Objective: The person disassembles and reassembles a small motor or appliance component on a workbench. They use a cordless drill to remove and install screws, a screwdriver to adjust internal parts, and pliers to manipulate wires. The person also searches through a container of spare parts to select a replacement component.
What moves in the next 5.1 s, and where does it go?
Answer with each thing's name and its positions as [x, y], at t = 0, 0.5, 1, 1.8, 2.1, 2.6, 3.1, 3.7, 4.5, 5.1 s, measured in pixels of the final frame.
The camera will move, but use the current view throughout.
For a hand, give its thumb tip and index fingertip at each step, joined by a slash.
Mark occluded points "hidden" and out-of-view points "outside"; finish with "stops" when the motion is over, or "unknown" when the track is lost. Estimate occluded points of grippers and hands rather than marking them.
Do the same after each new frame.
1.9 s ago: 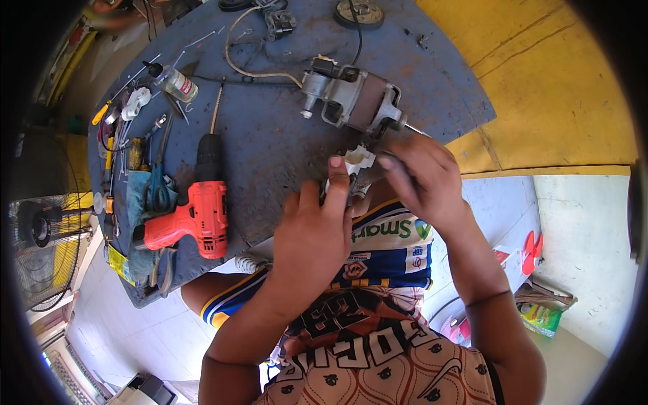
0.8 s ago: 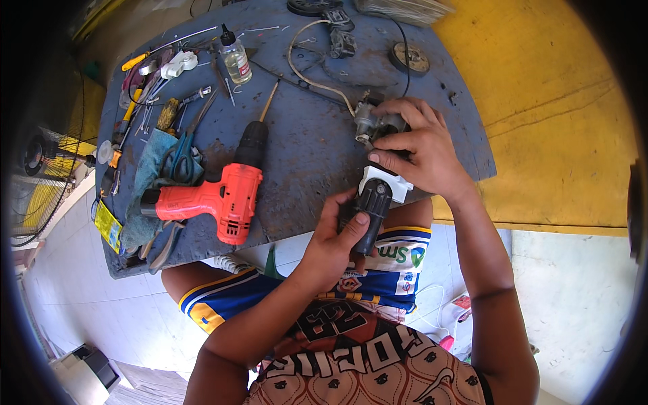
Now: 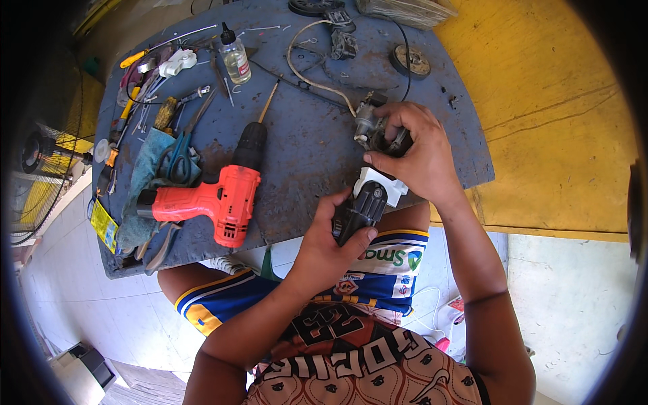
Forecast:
red cordless drill: [225, 198] [225, 198] [224, 199] [183, 250] [201, 248] [236, 263] [239, 265] [234, 269] [239, 267] [240, 259]
small metal screw: hidden hidden hidden hidden [433, 61] [423, 113] [415, 123] [380, 110] [298, 146] [292, 168]
left hand: [370, 230]/[350, 198] [363, 228]/[340, 195] [198, 233]/[210, 159] [199, 286]/[200, 233] [184, 278]/[211, 231] [235, 304]/[268, 261] [245, 301]/[259, 253] [244, 307]/[263, 249] [258, 301]/[272, 250] [251, 294]/[276, 249]
right hand: [378, 154]/[396, 140] [374, 153]/[382, 119] [399, 134]/[411, 114] [417, 60]/[419, 56] [430, 58]/[429, 58] [438, 116]/[422, 102] [428, 126]/[412, 118] [404, 112]/[369, 88] [320, 141]/[287, 145] [311, 157]/[280, 151]

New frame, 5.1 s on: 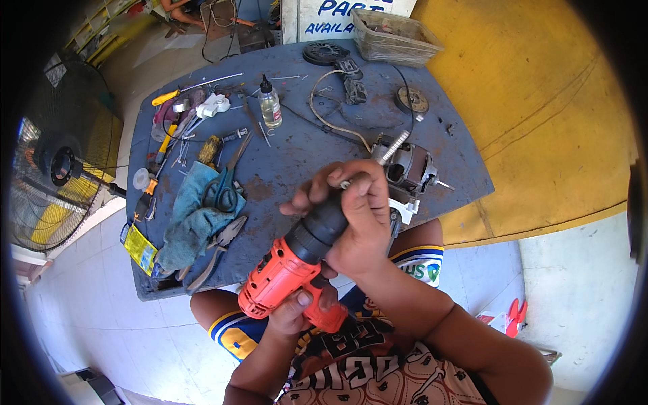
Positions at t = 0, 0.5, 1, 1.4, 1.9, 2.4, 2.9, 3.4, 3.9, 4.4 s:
red cordless drill: [290, 269] [287, 283] [274, 300] [288, 303] [280, 298] [278, 283] [272, 294] [277, 309] [312, 319] [317, 312]
metal fan motor: [408, 166] [408, 166] [408, 166] [408, 166] [408, 166] [408, 166] [408, 166] [408, 166] [408, 166] [398, 156]
small metal screw: [345, 184] [381, 173] [403, 166] [420, 179] [418, 189] [414, 187] [413, 191] [401, 187] [385, 181] [374, 178]
left hand: [301, 297]/[318, 262] [316, 298]/[297, 267] [295, 331]/[287, 283] [304, 334]/[306, 296] [291, 326]/[286, 276] [265, 298]/[295, 274] [279, 322]/[287, 282] [293, 328]/[287, 290] [278, 294]/[306, 301] [307, 304]/[308, 297]
right hand: [359, 175]/[335, 174] [324, 169]/[313, 185] [408, 165]/[398, 159] [430, 181]/[417, 170] [426, 189]/[413, 181] [419, 190]/[406, 181] [420, 194]/[407, 184] [409, 189]/[396, 181] [406, 179]/[393, 173] [382, 181]/[375, 144]

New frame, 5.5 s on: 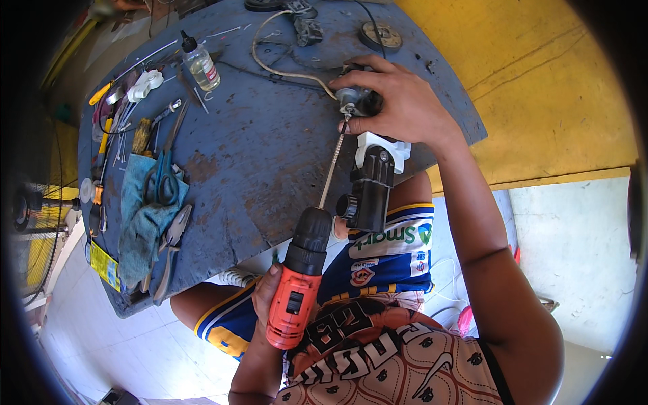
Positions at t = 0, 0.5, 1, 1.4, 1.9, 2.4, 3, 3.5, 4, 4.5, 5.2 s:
red cordless drill: [298, 286] [302, 285] [275, 291] [212, 264] [198, 215] [208, 214] [203, 219] stops
round magnet disc: [381, 36] [381, 36] [381, 36] [381, 36] [381, 36] [381, 36] [381, 36] [381, 36] [381, 36] [377, 40] [387, 54]
left hand: [273, 274]/[290, 266] [263, 268]/[296, 273] [298, 292]/[279, 283] [196, 278]/[212, 237] [182, 246]/[203, 194] [203, 249]/[207, 211] [79, 160]/[72, 146] [130, 214]/[122, 202] [152, 211]/[148, 200] stops
right hand: [350, 126]/[340, 86] [352, 123]/[338, 87] [349, 130]/[336, 93] [364, 101]/[365, 64] [421, 115]/[410, 129] [429, 111]/[419, 143] [419, 133]/[421, 125] [421, 129]/[425, 124] [434, 83]/[438, 68] [374, 62]/[363, 29] [390, 78]/[399, 59]

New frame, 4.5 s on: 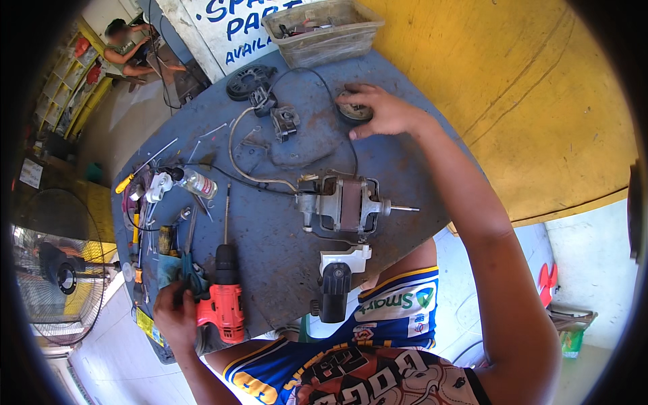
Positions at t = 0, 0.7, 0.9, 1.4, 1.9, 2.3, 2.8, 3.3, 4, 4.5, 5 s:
round magnet disc: [354, 107] [364, 126] [361, 127] [362, 130] [360, 132] [361, 133] [365, 132] [362, 129] [360, 135] stops
left hand: [184, 293]/[180, 285] [183, 294]/[177, 285] [180, 294]/[175, 285] [352, 122]/[357, 115] [348, 138]/[347, 129] [349, 138]/[348, 129] [361, 122]/[354, 118] [364, 105]/[353, 98] [311, 278]/[314, 271] [214, 308]/[215, 290] [170, 321]/[151, 301]
right hand: [356, 133]/[339, 97] [371, 150]/[377, 127] [362, 150]/[362, 117] [359, 154]/[364, 111] [358, 154]/[366, 109] [361, 156]/[365, 108] [362, 157]/[366, 98] [363, 154]/[367, 99] [325, 275]/[314, 267] [307, 291]/[302, 284] [455, 179]/[458, 179]

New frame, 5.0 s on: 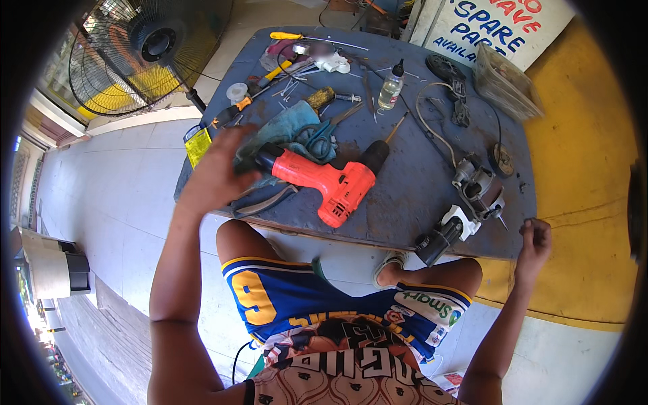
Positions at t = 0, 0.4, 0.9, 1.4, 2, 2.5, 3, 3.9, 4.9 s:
black-handled long-nose pliers: hidden hidden [147, 152] [409, 241] [457, 241] [452, 242] [454, 243] [451, 244] [429, 263]
left hand: [250, 166]/[254, 130] [225, 184]/[236, 154] [129, 169]/[139, 146] [399, 282]/[418, 269] [434, 276]/[459, 254] [430, 275]/[450, 257] [435, 278]/[454, 262] [429, 286]/[451, 265] [413, 303]/[432, 280]
right hand: [528, 224]/[529, 226] [507, 217]/[508, 218] [502, 219]/[505, 212] [500, 197]/[499, 190] [492, 212]/[498, 211] [489, 216]/[498, 215] [492, 215]/[497, 216] [490, 214]/[494, 210] [473, 228]/[473, 216]

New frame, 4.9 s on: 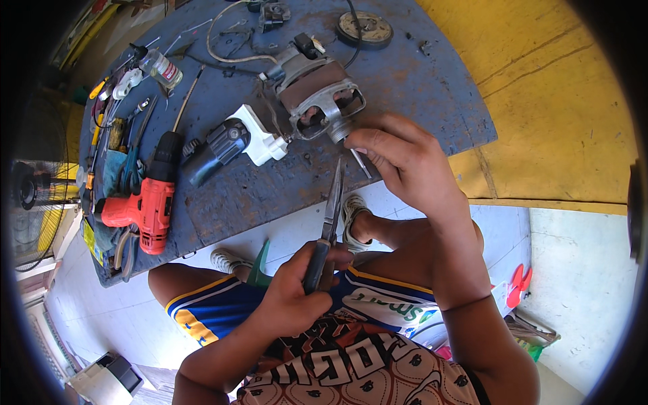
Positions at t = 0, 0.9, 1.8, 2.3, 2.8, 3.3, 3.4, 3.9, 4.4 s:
black-handled long-nose pliers: [327, 233] [342, 214] [341, 220] [336, 221] [335, 216] [335, 218] stops
left hand: [322, 298]/[344, 255] [345, 280]/[362, 231] [343, 283]/[362, 242] [338, 297]/[358, 240] [334, 289]/[358, 237] [333, 286]/[358, 239] [334, 286]/[357, 240] [338, 285]/[359, 244] [339, 290]/[356, 244]
right hand: [370, 153]/[351, 138] [361, 141]/[375, 122] [359, 146]/[369, 128] [358, 151]/[368, 132] [357, 149]/[362, 135] [361, 152]/[362, 135] [361, 152]/[362, 136] [361, 151]/[364, 139] [359, 153]/[360, 135]

